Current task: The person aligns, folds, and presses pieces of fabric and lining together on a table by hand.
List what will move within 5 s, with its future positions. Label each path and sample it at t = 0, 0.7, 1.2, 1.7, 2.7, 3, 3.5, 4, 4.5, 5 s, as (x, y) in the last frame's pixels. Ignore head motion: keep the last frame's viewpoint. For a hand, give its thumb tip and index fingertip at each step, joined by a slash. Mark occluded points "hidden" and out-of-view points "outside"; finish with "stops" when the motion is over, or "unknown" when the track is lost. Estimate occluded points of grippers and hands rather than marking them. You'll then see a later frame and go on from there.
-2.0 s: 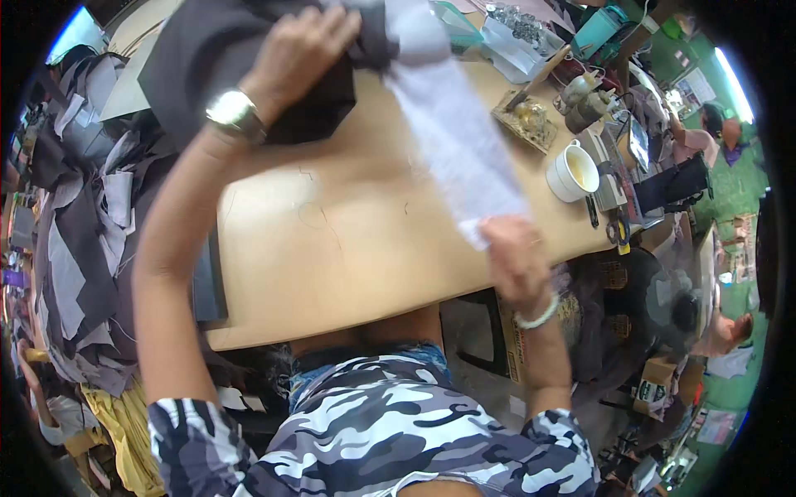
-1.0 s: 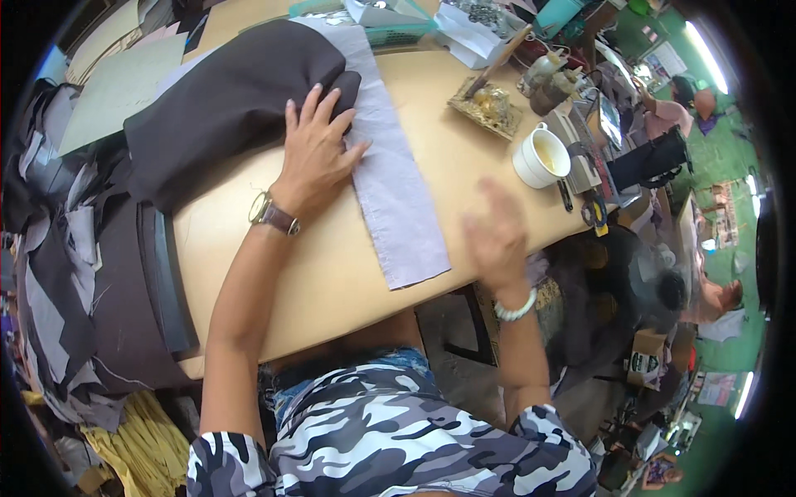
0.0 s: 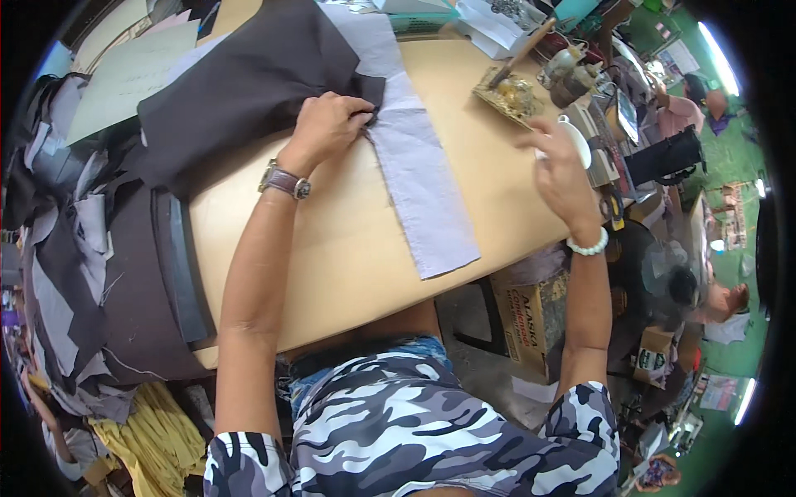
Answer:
dark fabric piece with lilac lining: (274, 93) (277, 90) (277, 93) (278, 94) (279, 90) (283, 86) (282, 82) (295, 81) (309, 78) (317, 58)
left hand: (369, 114)/(369, 109) (363, 124)/(368, 113) (363, 124)/(368, 112) (365, 124)/(370, 114) (359, 120)/(365, 108) (362, 121)/(368, 109) (363, 118)/(368, 108) (404, 110)/(404, 87) (201, 152)/(205, 122) (248, 14)/(264, 17)
right hand: (544, 159)/(524, 147) (403, 139)/(375, 138) (409, 161)/(384, 161) (414, 169)/(387, 166) (449, 271)/(427, 261) (438, 235)/(415, 217) (450, 282)/(433, 268) (462, 256)/(453, 225) (452, 241)/(473, 197) (263, 175)/(357, 85)

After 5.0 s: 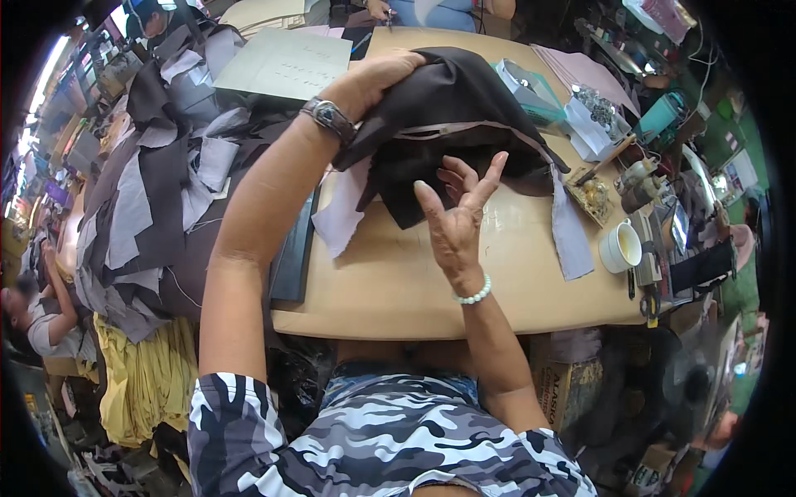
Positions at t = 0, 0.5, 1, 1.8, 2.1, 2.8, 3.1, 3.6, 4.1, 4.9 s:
dark fabric piece with lilac lining: (450, 118) (462, 141) (456, 163) (456, 140) (475, 139) (426, 120) (416, 142) (416, 142) (425, 143) (413, 150)
left hand: (424, 65)/(434, 73) (448, 54)/(454, 54) (405, 174)/(427, 80) (455, 117)/(454, 103) (416, 80)/(416, 67) (425, 176)/(452, 158) (509, 445)/(595, 411) (505, 452)/(609, 435) (432, 219)/(439, 205) (416, 224)/(419, 185)
right hand: (414, 191)/(492, 154) (418, 231)/(488, 196) (497, 69)/(486, 49) outside (582, 17)/(552, 14) (455, 278)/(492, 239) (564, 251)/(596, 225) (605, 248)/(622, 248) (631, 270)/(623, 256) (449, 210)/(461, 154)

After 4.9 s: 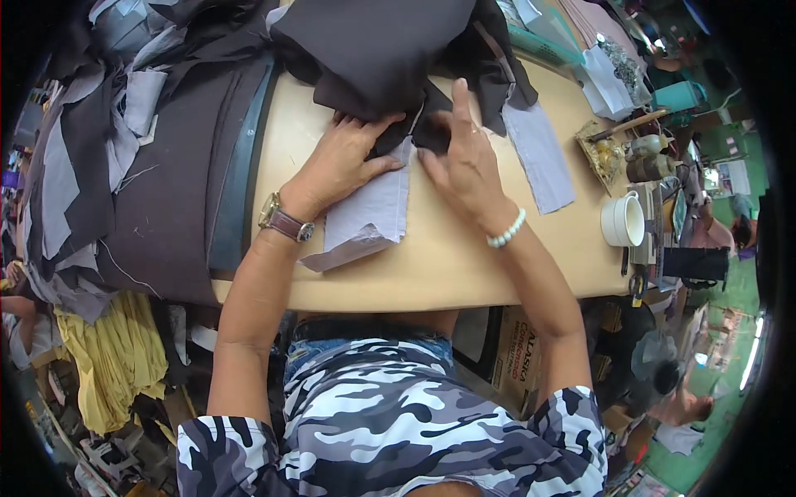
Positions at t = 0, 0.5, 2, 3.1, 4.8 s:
dark fabric piece with lilac lining: (398, 68) (398, 65) (404, 104) (407, 124) outside
left hand: (395, 162)/(402, 114) (403, 167)/(406, 107) (387, 150)/(388, 99) (389, 148)/(389, 95) outside
right hand: (439, 148)/(468, 81) (479, 114)/(503, 71) (433, 204)/(402, 191) (420, 307)/(388, 289) (496, 21)/outside

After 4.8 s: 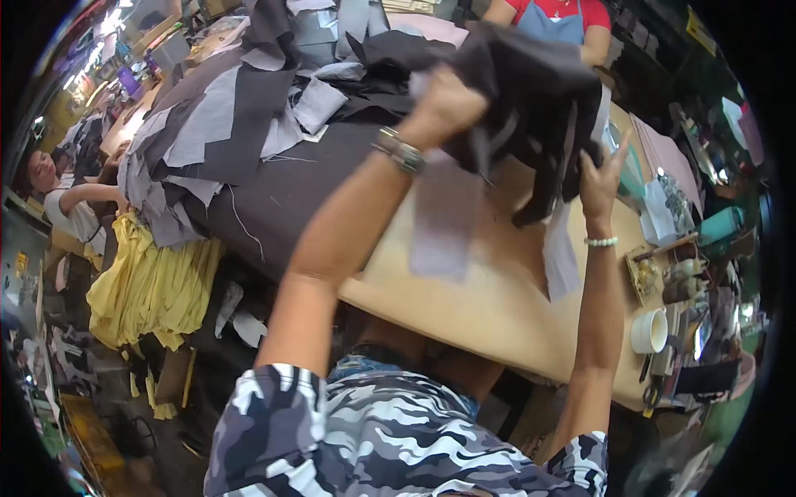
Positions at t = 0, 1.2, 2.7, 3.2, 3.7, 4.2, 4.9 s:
dark fabric piece with lilac lining: (516, 112) (329, 150) (329, 150) (329, 150) (329, 150) (334, 152) (339, 154)
dark fabric piece with lilac lining: hidden hidden (593, 461) (603, 395) (545, 237) (634, 139) (551, 181)
left hand: (484, 107)/(464, 91) (428, 210)/(450, 158) (592, 432)/(656, 364) (663, 364)/(674, 353) (594, 155)/(605, 147) outside (396, 101)/(349, 76)
right hand: (581, 152)/(627, 131) (541, 316)/(592, 311) (657, 448)/(698, 429) unknown

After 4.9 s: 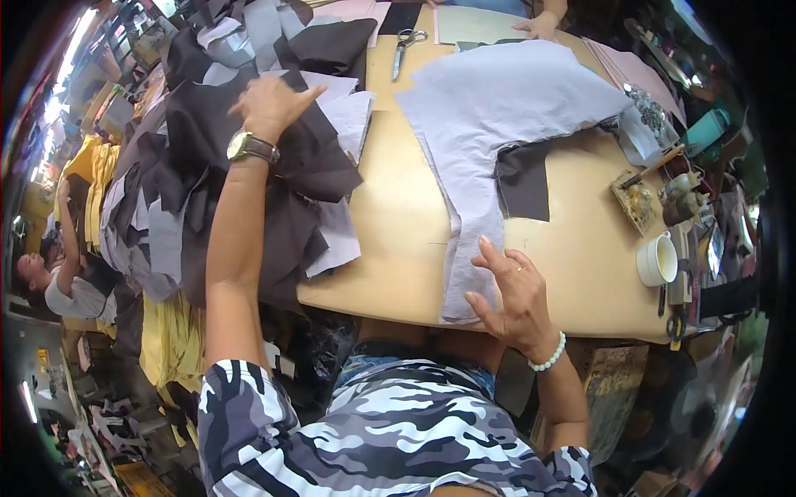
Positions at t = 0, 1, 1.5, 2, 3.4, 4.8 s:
dark fabric piece with lilac lining: (274, 168) (338, 208) (555, 355) (596, 402) (615, 368) (615, 368)
dark fabric piece with lilac lining: (498, 130) (498, 130) (498, 130) (498, 130) (502, 129) (459, 135)
left hand: (321, 95)/(271, 87) (257, 177)/(270, 128) (598, 322)/(612, 236) (566, 316)/(582, 280) (443, 78)/(443, 62) (403, 193)/(389, 159)
right hand: (466, 297)/(476, 244) (320, 168)/(443, 73) (612, 399)/(629, 402) (616, 446)/(628, 468) (506, 293)/(518, 261) (454, 186)/(458, 127)

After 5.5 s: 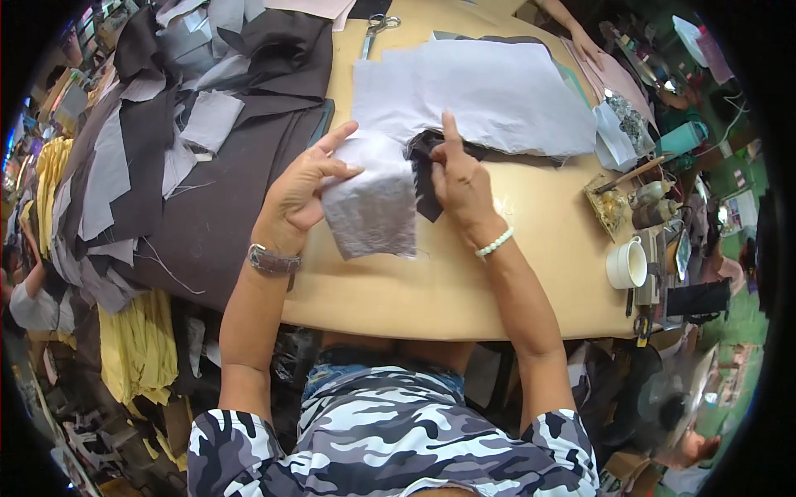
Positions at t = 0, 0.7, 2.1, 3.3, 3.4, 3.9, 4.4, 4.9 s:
dark fabric piece with lilac lining: (435, 124) (433, 129) (446, 124) (450, 133) (450, 133) (433, 128) stops
left hand: (352, 168)/(359, 136) (335, 192)/(352, 153) (335, 156)/(384, 152) (424, 132)/(411, 118) (404, 127)/(389, 108) (421, 208)/(440, 153) (404, 221)/(426, 155) (400, 183)/(427, 154)
right hand: (436, 168)/(450, 112) (454, 171)/(450, 118) (417, 136)/(438, 76) (433, 291)/(478, 245) (428, 294)/(469, 245) (481, 293)/(521, 251) (613, 270)/(631, 269) (638, 294)/(633, 286)

